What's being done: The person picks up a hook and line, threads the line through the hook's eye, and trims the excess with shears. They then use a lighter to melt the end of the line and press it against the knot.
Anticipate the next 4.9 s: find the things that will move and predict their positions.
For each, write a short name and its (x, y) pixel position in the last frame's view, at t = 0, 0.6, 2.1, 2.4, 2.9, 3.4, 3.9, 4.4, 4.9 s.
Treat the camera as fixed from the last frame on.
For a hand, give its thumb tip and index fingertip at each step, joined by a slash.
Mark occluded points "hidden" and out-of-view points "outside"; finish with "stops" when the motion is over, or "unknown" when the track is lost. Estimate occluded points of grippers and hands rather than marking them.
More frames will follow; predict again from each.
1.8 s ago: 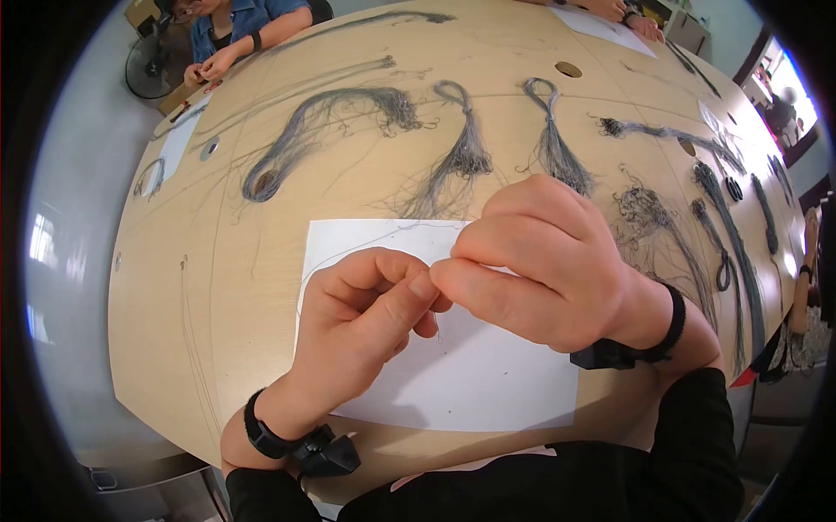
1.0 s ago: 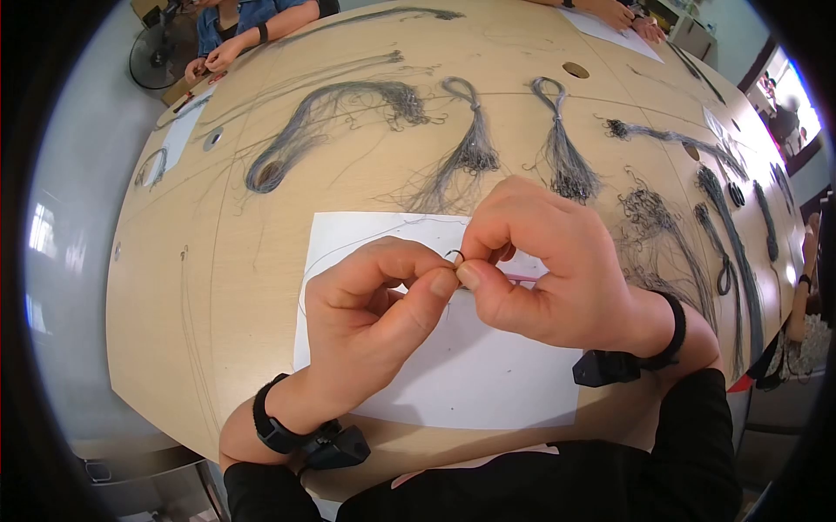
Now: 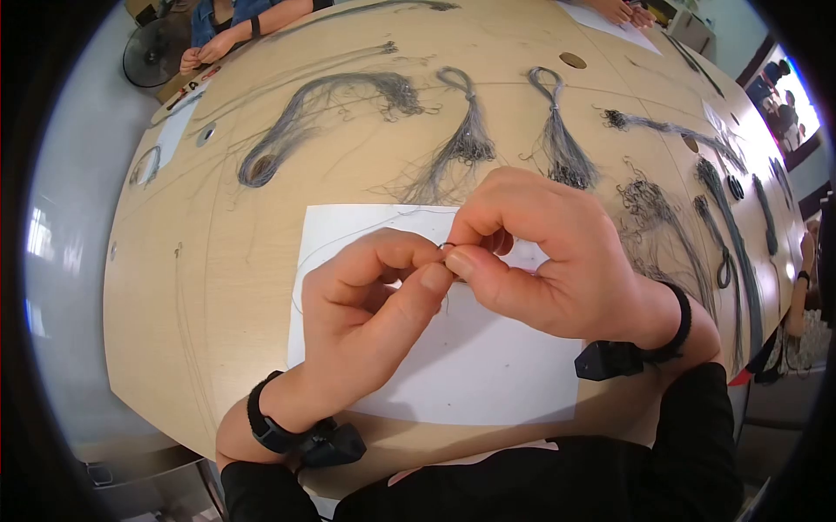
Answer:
fishing hook with thin line: (447, 249) (450, 261) (457, 268) (453, 258) (454, 250) (441, 246) (386, 213) (397, 223) (394, 222)
pink-handled thread snips: (517, 270) (517, 270) (517, 270) (517, 270) (517, 270) (517, 270) (475, 263) (472, 249) (473, 260)
left hand: (434, 274)/(442, 266) (435, 274)/(433, 270) (445, 278)/(444, 277) (443, 272)/(447, 270) (445, 275)/(453, 267) (433, 264)/(439, 261) (369, 221)/(391, 240) (381, 228)/(394, 260) (382, 233)/(409, 242)
right hand: (475, 258)/(472, 247) (478, 258)/(470, 251) (486, 265)/(480, 261) (497, 255)/(496, 249) (480, 247)/(485, 248) (470, 248)/(470, 241) (509, 274)/(515, 266) (490, 255)/(489, 238) (500, 239)/(458, 184)

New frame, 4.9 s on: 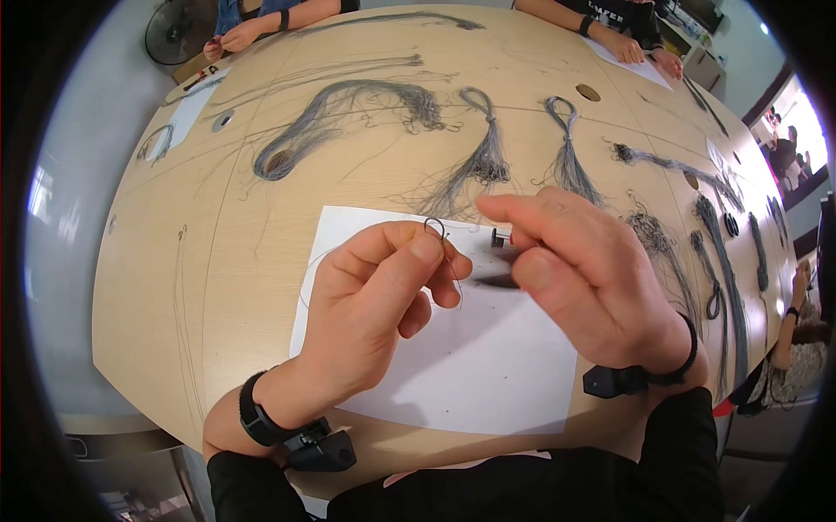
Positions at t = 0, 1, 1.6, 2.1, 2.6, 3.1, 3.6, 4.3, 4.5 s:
fishing hook with thin line: (435, 230) (459, 250) (457, 254) (451, 256) (444, 253) (435, 248) (467, 271) stops
pink-handled thread snips: (507, 270) (505, 268) (497, 268) (491, 268) (492, 267) (499, 258) (523, 268) (534, 266) (535, 258)
left hand: (424, 238)/(445, 250) (442, 259)/(465, 263) (445, 265)/(466, 263) (444, 266)/(463, 253) (440, 265)/(454, 250) (432, 257)/(447, 248) (461, 288)/(467, 279) (465, 291)/(479, 279) (473, 295)/(484, 278)
right hand: (530, 254)/(498, 202) (472, 316)/(484, 228) (467, 313)/(487, 243) (471, 310)/(494, 254) (475, 304)/(500, 260) (476, 300)/(494, 256) (495, 282)/(501, 265) (497, 274)/(502, 266) (494, 270)/(505, 265)

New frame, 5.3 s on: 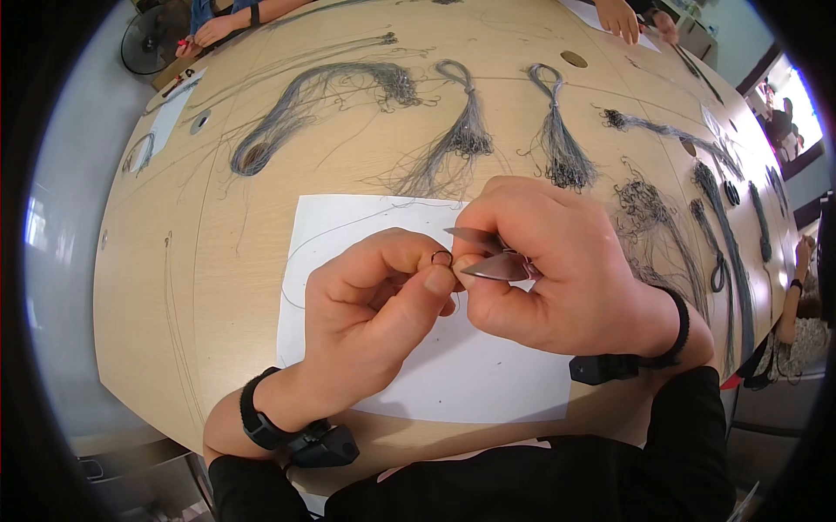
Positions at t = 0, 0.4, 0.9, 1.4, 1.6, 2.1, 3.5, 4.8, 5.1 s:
fishing hook with thin line: (443, 260) (445, 263) (433, 260) (442, 262) (446, 265) (441, 273) (416, 239) (412, 248) (410, 247)
pink-handled thread snips: (503, 258) (517, 230) (529, 218) (527, 222) (518, 232) (526, 238) (463, 253) (460, 255) (455, 253)
left hand: (433, 284)/(445, 271) (438, 288)/(450, 276) (427, 283)/(444, 274) (431, 283)/(447, 274) (430, 286)/(450, 280) (428, 289)/(453, 286) (405, 261)/(428, 235) (417, 265)/(436, 248) (414, 263)/(436, 250)
right hand: (474, 271)/(474, 248) (478, 254)/(476, 248) (479, 247)/(483, 240) (482, 245)/(489, 244) (481, 253)/(471, 246) (483, 265)/(485, 263) (444, 306)/(431, 215) (447, 300)/(442, 238) (447, 299)/(444, 238)

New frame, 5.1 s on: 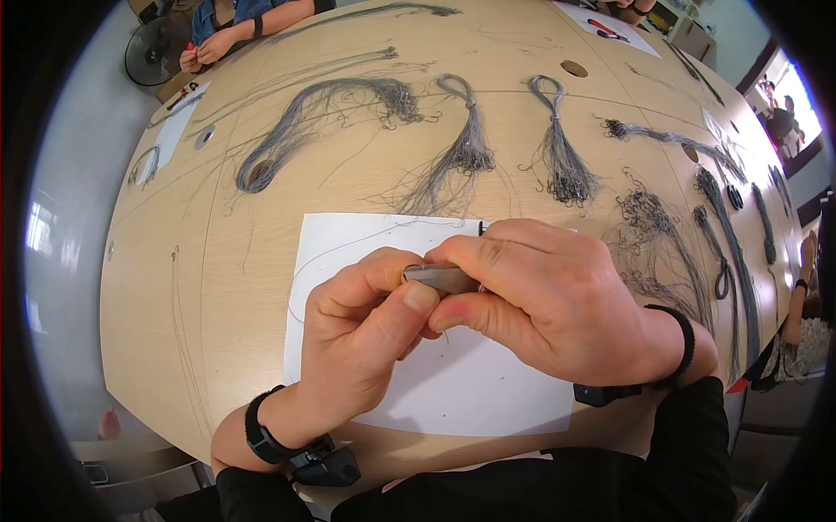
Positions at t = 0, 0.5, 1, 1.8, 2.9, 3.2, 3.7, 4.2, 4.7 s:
fishing hook with thin line: (410, 271) (412, 270) (446, 279) (434, 268) (377, 225) (392, 234) (394, 239) (407, 243) (418, 248)
pink-handled thread snips: (453, 278) (515, 247) (508, 275) (503, 256) (489, 296) (496, 294) stops
white, red and black lighter: (482, 228) (482, 228) (482, 228) (482, 228) (482, 228) (482, 228) (480, 185) (473, 259) (462, 280)
left hand: (414, 288)/(436, 274) (409, 290)/(420, 276) (435, 302)/(445, 293) (416, 281)/(443, 284) (365, 249)/(389, 243) (380, 253)/(400, 262) (378, 255)/(398, 273) (395, 258)/(415, 279) (403, 272)/(424, 269)
right hand: (446, 323)/(443, 264) (477, 279)/(466, 221) (467, 280)/(465, 271) (473, 271)/(468, 267) (511, 308)/(512, 287) (519, 289)/(520, 272) (486, 201)/(491, 198) (506, 159)/(478, 283) (468, 195)/(469, 298)

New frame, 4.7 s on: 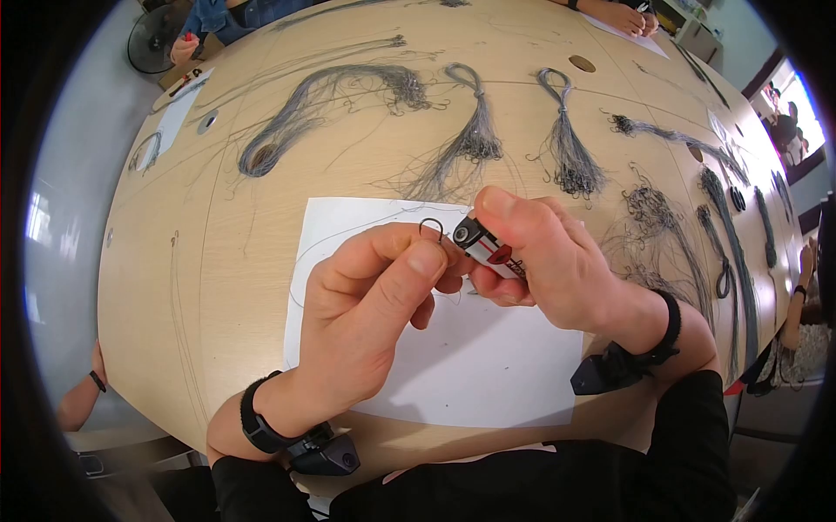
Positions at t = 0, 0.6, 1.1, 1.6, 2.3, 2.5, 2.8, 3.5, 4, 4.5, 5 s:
fishing hook with thin line: (432, 228) (432, 229) (430, 226) (446, 239) (449, 244) (451, 246) (450, 244) (441, 234) (443, 236) (439, 234) (451, 246)
white, red and black lighter: (492, 252) (489, 254) (496, 242) (515, 211) (521, 192) (513, 216) (515, 217) (499, 197) (495, 210) (495, 208) hidden
left hand: (417, 253)/(437, 251) (419, 253)/(439, 252) (420, 247)/(434, 258) (431, 259)/(455, 257) (434, 263)/(458, 261) (435, 265)/(459, 263) (430, 267)/(458, 266) (430, 251)/(445, 272) (429, 247)/(436, 277) (428, 245)/(435, 275) (435, 261)/(450, 266)
right hand: (487, 175)/(482, 282) (478, 187)/(469, 286) (496, 169)/(479, 276) (478, 241)/(476, 236) (482, 233)/(482, 244) (471, 248)/(470, 248) (473, 252)/(473, 250) (477, 217)/(488, 202) (506, 224)/(516, 205) (506, 222)/(516, 202) (491, 243)/(472, 239)

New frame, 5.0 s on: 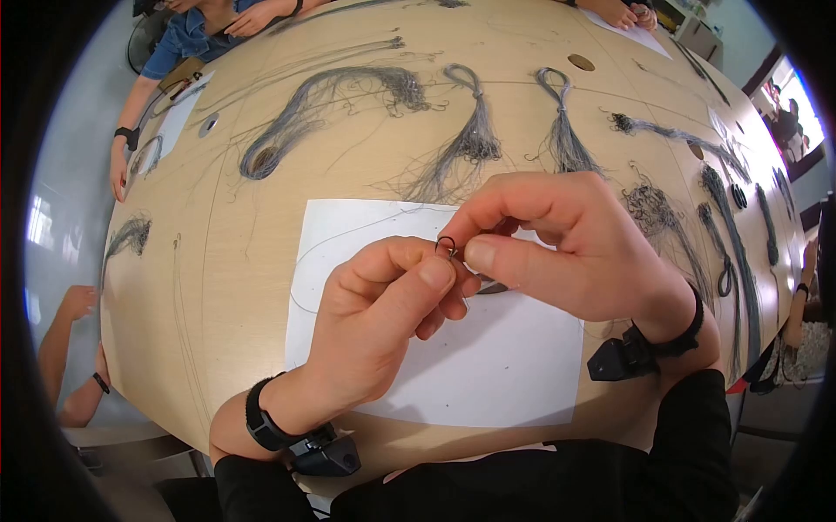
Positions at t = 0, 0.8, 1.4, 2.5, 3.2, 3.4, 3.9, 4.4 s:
fishing hook with thin line: (447, 247) (458, 264) (459, 261) (433, 248) (394, 231) (398, 232) (400, 232) hidden
pink-handled thread snips: (494, 286) (494, 286) (494, 286) (495, 258) (476, 242) (468, 251) (462, 248) (459, 247)
left hand: (431, 262)/(447, 267) (448, 283)/(469, 287) (447, 283)/(468, 281) (423, 262)/(429, 285) (384, 256)/(418, 236) (387, 263)/(413, 229) (392, 254)/(416, 227) unknown
right hand: (487, 243)/(469, 239) (495, 237)/(483, 251) (485, 256)/(480, 264) (518, 260)/(526, 253) (467, 296)/(458, 217) (460, 305)/(450, 226) (452, 308)/(447, 226) (447, 310)/(449, 222)

